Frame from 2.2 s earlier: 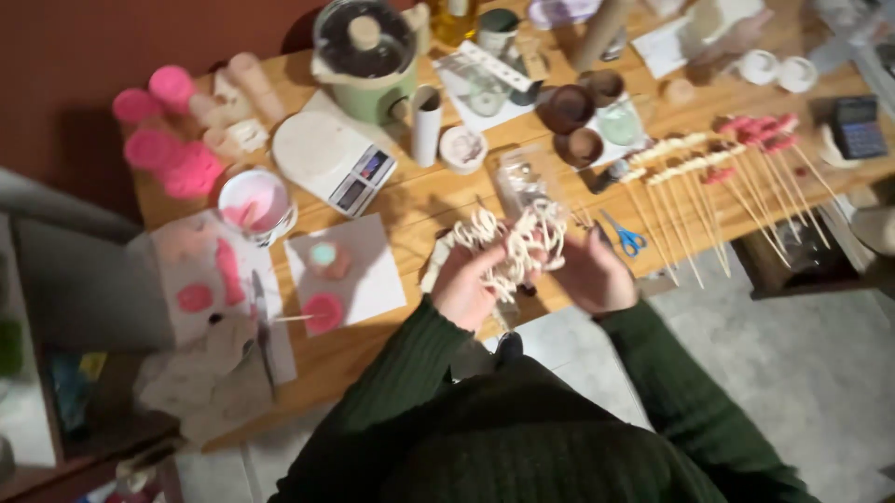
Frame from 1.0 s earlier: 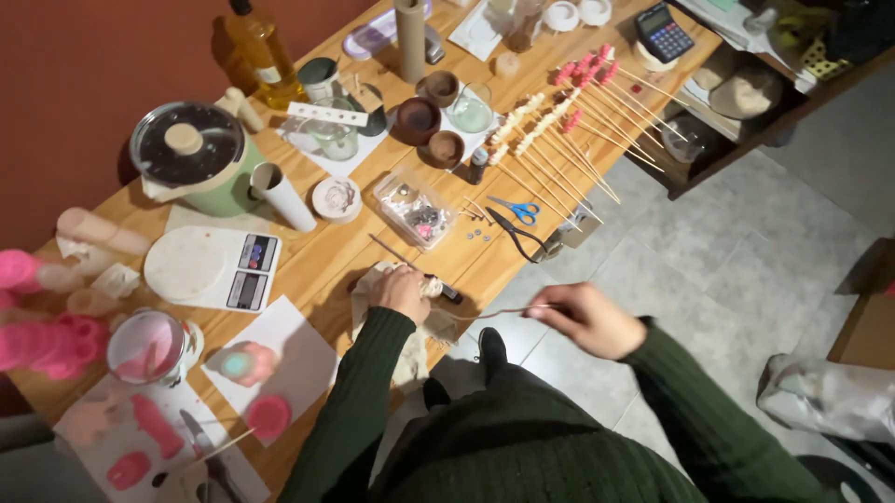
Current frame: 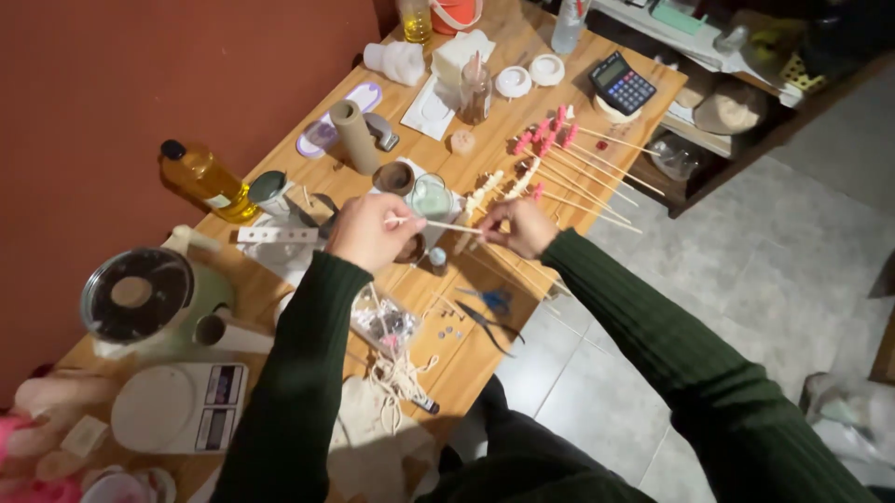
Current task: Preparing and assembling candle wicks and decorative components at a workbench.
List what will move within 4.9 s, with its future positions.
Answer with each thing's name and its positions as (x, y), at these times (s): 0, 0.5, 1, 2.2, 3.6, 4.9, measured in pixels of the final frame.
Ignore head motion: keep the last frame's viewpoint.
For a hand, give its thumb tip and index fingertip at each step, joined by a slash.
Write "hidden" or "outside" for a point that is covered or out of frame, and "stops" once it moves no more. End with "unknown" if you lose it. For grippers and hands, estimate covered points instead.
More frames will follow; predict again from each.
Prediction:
blue-handled scissors: (489, 299) (489, 299) (489, 299) (481, 292) outside outside
left hand: (418, 228)/(412, 222) (434, 160)/(428, 159) (437, 164)/(434, 163) (393, 484)/(395, 445) outside outside
right hand: (481, 242)/(481, 235) (459, 192)/(466, 183) (456, 200)/(459, 196) (479, 311)/(497, 301) outside outside

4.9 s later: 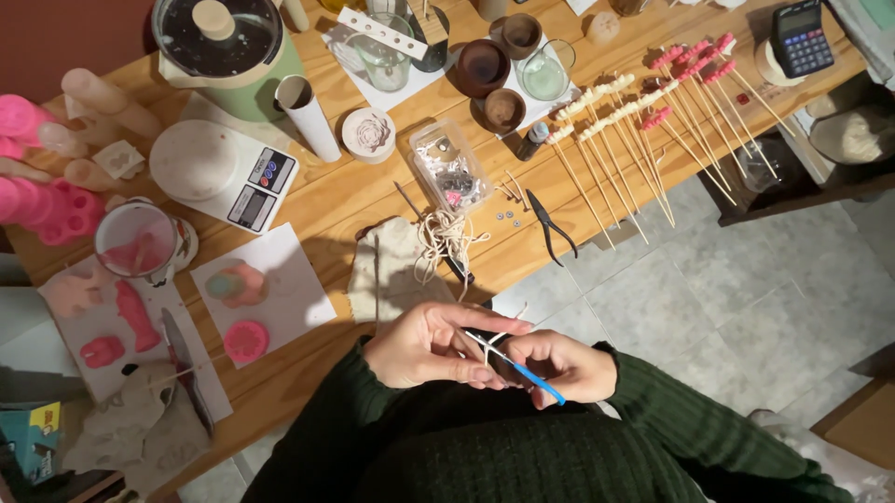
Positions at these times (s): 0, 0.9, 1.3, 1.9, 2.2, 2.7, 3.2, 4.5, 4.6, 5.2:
bundle of white wick cord: (445, 238) (445, 238) (445, 238) (445, 238) (453, 238) (401, 202) (364, 201) stops
blue-handled scissors: (523, 370) (589, 230) (552, 199) stops
short piece of white wick: hidden (454, 309) (461, 280) (529, 255) (552, 267) (545, 273) (540, 275) (493, 288) (492, 274) (475, 271)
left hand: (483, 378)/(517, 323) (448, 340)/(470, 275) (452, 321)/(469, 260) (413, 238)/(418, 224) (464, 247)/(435, 226) (399, 200)/(373, 184) (361, 216)/(350, 186) (496, 268)/(492, 269) (491, 267)/(492, 264) (476, 263)/(476, 261)
right hand: (541, 408)/(537, 388) (583, 241)/(595, 241) (558, 219)/(581, 203) (531, 254)/(527, 260) (550, 266)/(544, 271) (545, 271)/(539, 276) (537, 288)/(530, 281) (518, 233)/(529, 228) (517, 219)/(528, 218) (517, 215)/(523, 216)

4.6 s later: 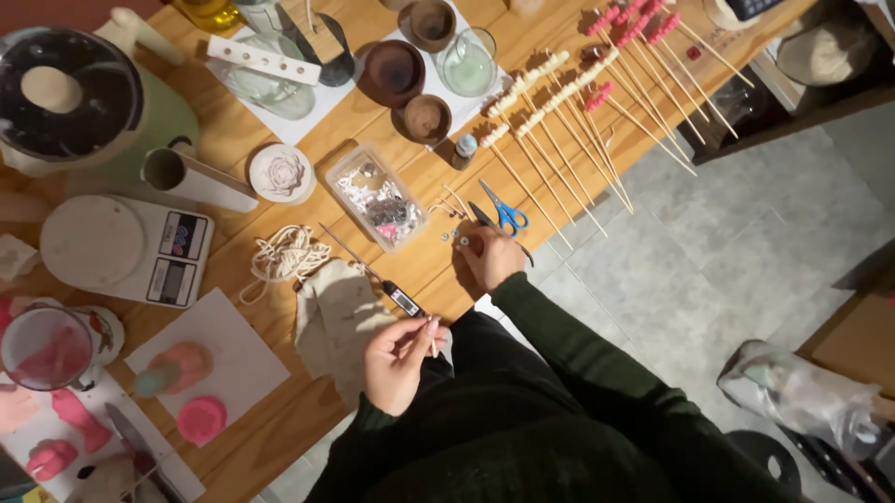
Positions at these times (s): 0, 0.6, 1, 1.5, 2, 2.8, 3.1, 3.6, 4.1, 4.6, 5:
short piece of white wick: (434, 338) (416, 335) (413, 327) (421, 391) (411, 416) (448, 395) (458, 372) (435, 383) (437, 394) (422, 379) (474, 373)
small metal wick tab: (464, 242) (459, 240) (451, 260) (423, 390) (407, 416) (434, 393) (439, 384) (416, 367) (435, 374) (424, 361) (472, 354)
left hand: (431, 332)/(433, 324) (415, 328)/(417, 321) (414, 332)/(412, 325) (415, 377)/(423, 366) (417, 414)/(419, 401) (428, 417)/(421, 396) (427, 399)/(426, 387) (400, 382)/(399, 363) (433, 392)/(429, 368) (423, 383)/(412, 359) (462, 374)/(465, 355)
right hand: (461, 247)/(473, 243) (461, 241)/(468, 240) (451, 260)/(460, 263) (423, 393)/(429, 388) (409, 433)/(406, 428) (461, 397)/(469, 401) (480, 371)/(486, 366) (455, 390)/(463, 389) (427, 398)/(436, 387) (418, 409)/(421, 376) (487, 397)/(486, 390)

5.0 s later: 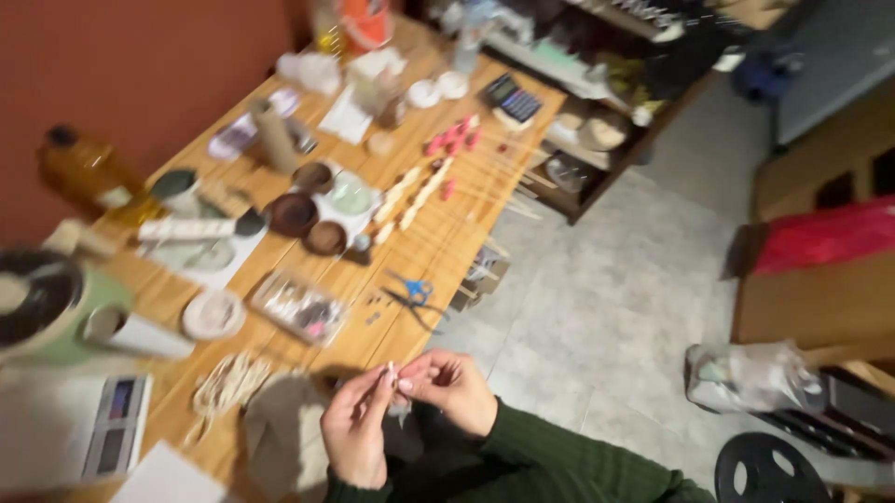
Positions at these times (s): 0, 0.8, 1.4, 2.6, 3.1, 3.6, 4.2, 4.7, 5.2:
short piece of white wick: (393, 377) (442, 339) (433, 336) hidden hidden (362, 482) outside (344, 465) (439, 412)
small metal wick tab: (392, 369) (441, 332) (432, 330) hidden hidden hidden outside (329, 447) (429, 394)
thin metal needle: hidden hidden hidden hidden hidden hidden (272, 423) (347, 449) (440, 388)
left hand: (387, 386)/(385, 372) (434, 344)/(432, 334) (422, 342)/(423, 332) (426, 424)/(423, 417) (409, 453)/(402, 446) (356, 483)/(348, 471) outside (328, 468)/(328, 445) (432, 418)/(425, 395)
right hand: (407, 388)/(403, 383) (456, 345)/(456, 332) (450, 351)/(447, 332) unknown

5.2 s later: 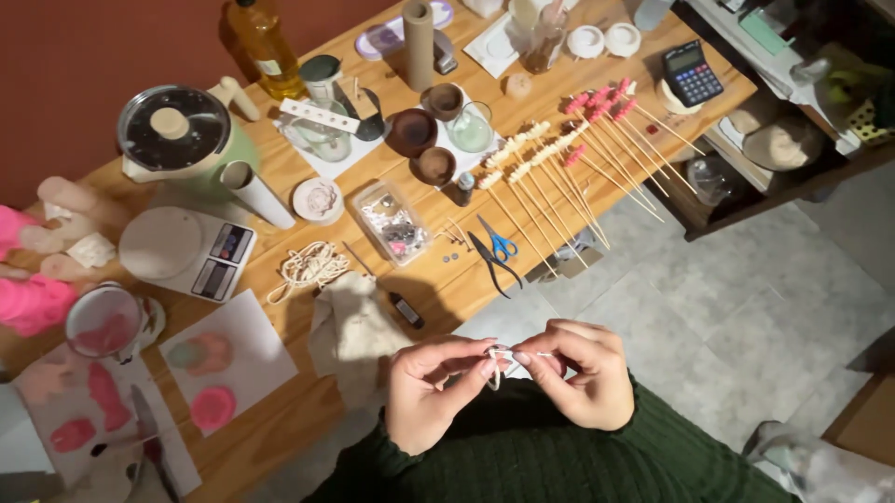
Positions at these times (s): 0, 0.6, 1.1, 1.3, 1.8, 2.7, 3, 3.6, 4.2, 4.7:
short piece of white wick: (496, 372) (532, 381) (539, 393) (541, 391) (542, 391) (772, 458) (836, 473) (829, 473) (728, 421) (738, 449)
small metal wick tab: (494, 351) (532, 359) (540, 373) (541, 375) (543, 374) (787, 438) (847, 456) (841, 451) (735, 400) (744, 420)
thin metal needle: (508, 351) (547, 365) (550, 376) (550, 378) (567, 380) (867, 478) outside outside (803, 433) (816, 448)
left hand: (488, 373)/(490, 350) (528, 375)/(525, 356) (536, 387)/(533, 370) (534, 389)/(534, 373) (538, 385)/(536, 369) (766, 445)/(779, 434) (823, 462)/(840, 449) (819, 459)/(834, 444) (721, 413)/(728, 396) (734, 436)/(737, 417)
right hand: (523, 358)/(521, 361) (565, 375)/(563, 371) (567, 382)/(565, 380) (565, 388)/(562, 385) (587, 388)/(574, 382) outside/(884, 496) outside outside (813, 453)/(813, 450) (838, 468)/(838, 461)

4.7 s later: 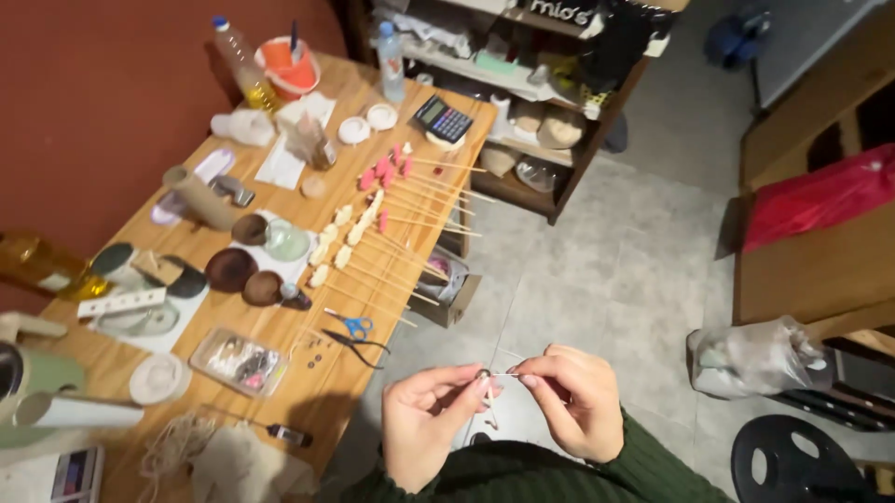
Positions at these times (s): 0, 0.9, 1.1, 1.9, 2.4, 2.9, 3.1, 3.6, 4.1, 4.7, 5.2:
short piece of white wick: (489, 401) (462, 396) (460, 411) (456, 405) (467, 420) (461, 420) (460, 429) (462, 425) (475, 433) (459, 420) (467, 421)
small metal wick tab: (484, 374) (462, 386) (457, 387) (455, 391) (463, 405) (462, 411) (459, 414) (461, 416) (463, 416) (457, 412) (456, 408)
thin metal needle: (502, 373) (470, 385) (468, 390) (462, 394) (475, 406) (470, 412) (471, 420) (469, 418) (474, 418) stops
left hand: (480, 393)/(480, 375) (458, 397)/(454, 376) (453, 400)/(447, 382) (448, 406)/(445, 386) (460, 421)/(458, 402) (457, 426)/(454, 410) (455, 427)/(450, 411) (457, 433)/(454, 418) (461, 434)/(454, 424) (451, 429)/(448, 414) (450, 425)/(448, 411)
right hand: (523, 378)/(517, 374) (491, 403)/(478, 389) (494, 407)/(479, 395) (482, 413)/(469, 400) (488, 414)/(486, 416) (487, 432)/(477, 422) (491, 438)/(481, 432) (483, 433)/(475, 426) (486, 426)/(484, 429) (490, 424)/(484, 427) (490, 417)/(487, 414)

